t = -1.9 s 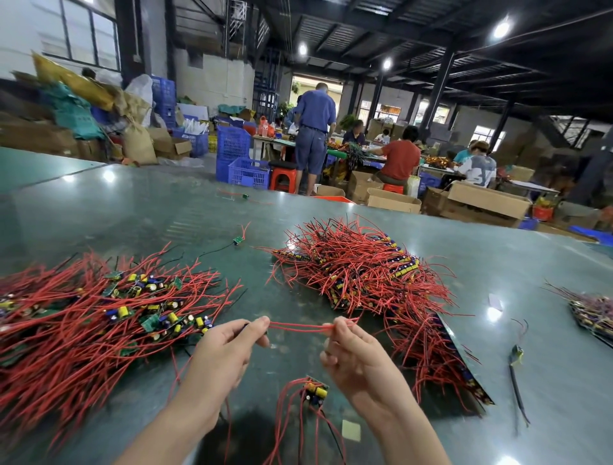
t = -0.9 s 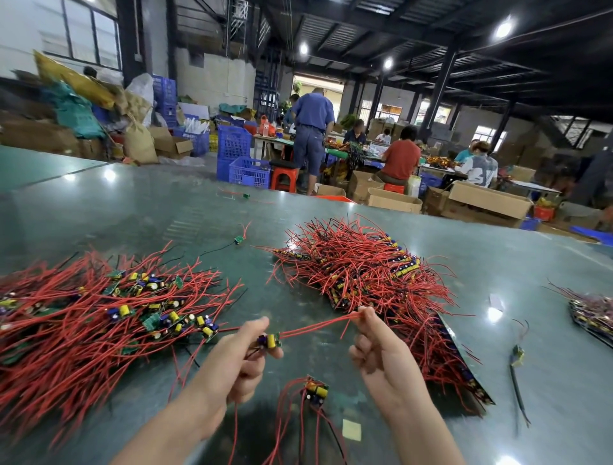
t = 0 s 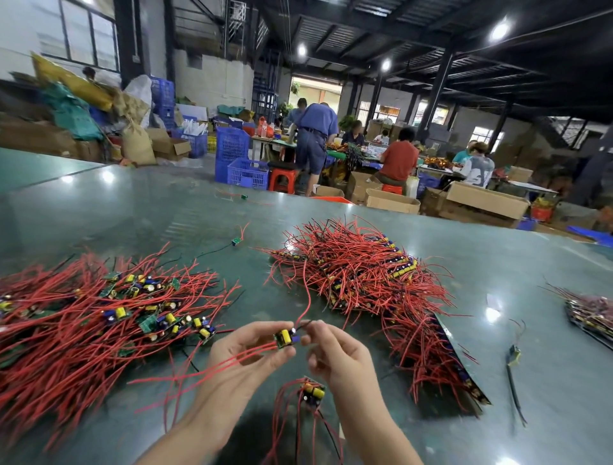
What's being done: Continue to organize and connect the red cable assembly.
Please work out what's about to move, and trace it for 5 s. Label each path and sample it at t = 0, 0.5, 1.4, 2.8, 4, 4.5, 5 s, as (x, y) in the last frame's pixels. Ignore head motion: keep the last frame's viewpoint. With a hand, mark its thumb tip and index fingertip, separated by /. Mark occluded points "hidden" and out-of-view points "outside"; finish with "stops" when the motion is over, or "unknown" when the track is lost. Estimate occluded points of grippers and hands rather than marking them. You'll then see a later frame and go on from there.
small circuit board with red and black wires: (286, 337) (311, 348) (298, 362) (266, 364) (289, 343) (262, 360) (243, 338)
left hand: (295, 360)/(295, 324) (281, 341)/(293, 334) (300, 357)/(307, 376) (291, 354)/(258, 381) (288, 337)/(271, 382) (288, 349)/(271, 387) (266, 330)/(253, 365)
right hand: (312, 324)/(296, 329) (310, 327)/(308, 346) (301, 341)/(300, 342) (301, 337)/(301, 337) (341, 317)/(341, 325) (350, 315)/(355, 322) (348, 317)/(353, 325)

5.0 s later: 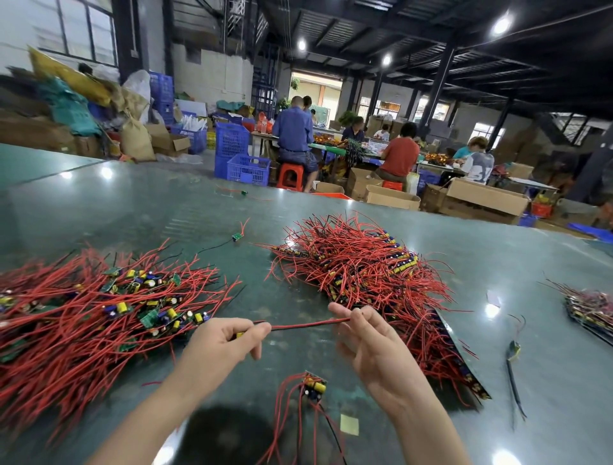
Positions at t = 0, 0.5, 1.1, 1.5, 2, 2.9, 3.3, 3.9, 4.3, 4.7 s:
small circuit board with red and black wires: (314, 391) (314, 391) (314, 391) (314, 391) (313, 389) (301, 352) (298, 345) (299, 351) (320, 330) (303, 342)
small circuit board with red and black wires: (313, 381) (313, 381) (313, 381) (313, 381) (308, 380) (289, 347) (287, 341) (284, 348) (267, 329) (278, 353)
left hand: (269, 325)/(255, 360) (273, 334)/(258, 370) (208, 308)/(193, 287) (203, 336)/(215, 328) (196, 334)/(202, 325) (292, 360)/(291, 346) (289, 353)/(289, 340) (287, 354)/(298, 347) (272, 341)/(274, 328) (299, 358)/(311, 346)
right hand: (350, 312)/(355, 320) (347, 312)/(347, 322) (362, 319)/(362, 309) (340, 332)/(332, 327) (305, 397)/(311, 383) (291, 361)/(294, 354) (286, 357)/(292, 348) (294, 357)/(286, 353) (315, 335)/(315, 317) (296, 349)/(282, 336)

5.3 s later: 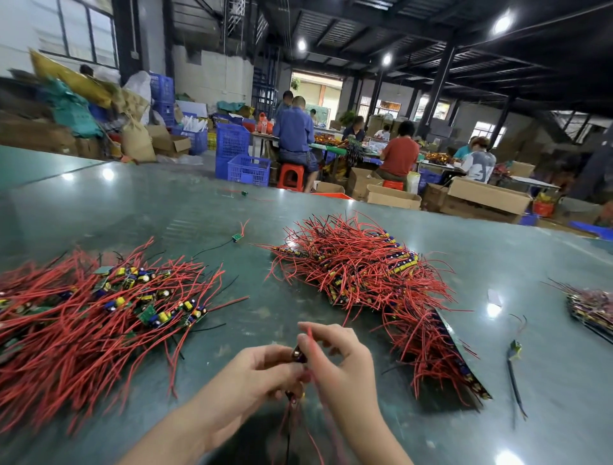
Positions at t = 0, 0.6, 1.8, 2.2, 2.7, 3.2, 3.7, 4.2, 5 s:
small circuit board with red and black wires: (300, 355) (304, 354) (265, 349) (258, 345) (257, 347) (253, 345) (250, 343) (251, 347) (256, 309)
left hand: (312, 377)/(313, 367) (305, 364)/(312, 366) (298, 346)/(274, 363) (286, 336)/(263, 359) (296, 338)/(274, 369) (286, 340)/(269, 368) (282, 334)/(266, 363) (284, 341)/(266, 366) (256, 321)/(260, 300)
right hand: (294, 336)/(294, 330) (299, 338)/(296, 339) (319, 330)/(310, 334) (332, 322)/(326, 324) (353, 313)/(351, 320) (333, 316)/(322, 312) (330, 321)/(324, 321) (351, 310)/(347, 311) (345, 317)/(338, 312)

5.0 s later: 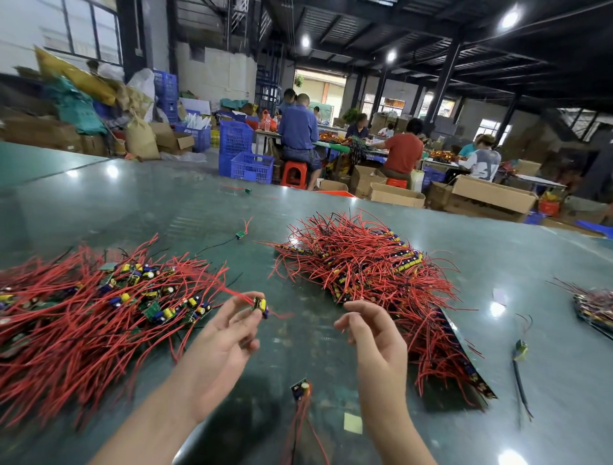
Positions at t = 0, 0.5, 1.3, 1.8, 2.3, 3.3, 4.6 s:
small circuit board with red and black wires: (261, 306) (298, 342) (302, 371) (298, 377) (287, 361) (285, 353) (254, 356)
left hand: (260, 318)/(265, 297) (302, 363)/(307, 338) (299, 379)/(316, 374) (295, 379)/(315, 379) (298, 350)/(289, 353) (296, 341)/(272, 363) (286, 355)/(257, 364)
right hand: (349, 315)/(343, 309) (316, 324)/(302, 323) (295, 347)/(288, 347) (299, 338)/(291, 347) (305, 333)/(303, 332) (317, 325)/(315, 329) (342, 317)/(336, 321)

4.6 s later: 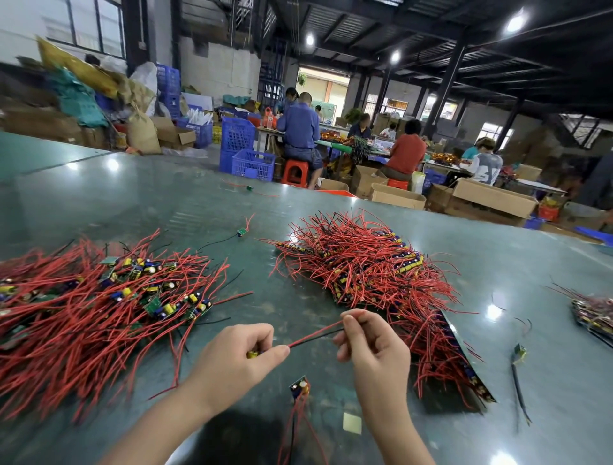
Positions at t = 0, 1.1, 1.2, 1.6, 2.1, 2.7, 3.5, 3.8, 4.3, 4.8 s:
small circuit board with red and black wires: (300, 388) (301, 391) (302, 393) (302, 356) (307, 354) (289, 356) (279, 354) (271, 349) (264, 350) (272, 359)
left hand: (289, 354)/(259, 362) (182, 282)/(161, 274) (190, 297)/(174, 272) (296, 352)/(310, 355) (299, 367)/(310, 354) (317, 376)/(310, 360) (303, 344)/(296, 373) (299, 346)/(287, 369) (284, 348)/(297, 349) (294, 350)/(303, 370)
right hand: (345, 317)/(339, 321) (328, 389)/(288, 384) (299, 402)/(281, 390) (299, 358)/(290, 345) (309, 336)/(307, 332) (316, 326)/(311, 330) (319, 326)/(314, 318) (325, 338)/(310, 328) (334, 324)/(333, 309) (344, 316)/(336, 309)

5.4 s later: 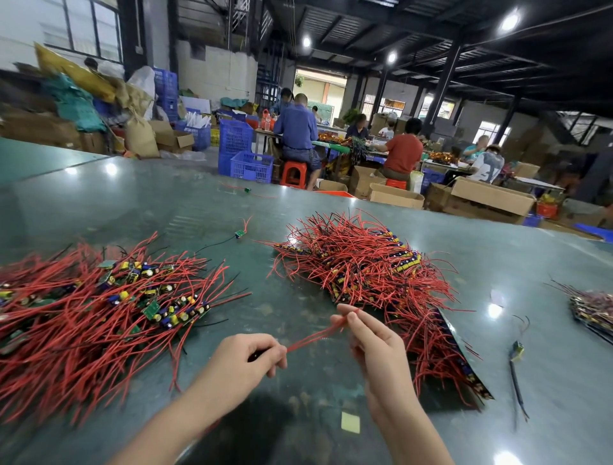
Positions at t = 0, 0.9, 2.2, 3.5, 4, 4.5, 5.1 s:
small circuit board with red and black wires: (259, 355) (262, 356) (269, 379) (258, 316) (299, 352) (300, 354) (291, 363)
left hand: (283, 347)/(285, 370) (288, 351)/(284, 375) (300, 362)/(295, 382) (258, 326)/(252, 307) (288, 367)/(287, 363) (303, 365)/(314, 358) (288, 367)/(294, 376)
right hand: (346, 315)/(335, 309) (354, 320)/(358, 319) (336, 317)/(332, 316) (370, 310)/(360, 302) (305, 335)/(302, 334) (300, 338)/(301, 326) (294, 342)/(288, 343)

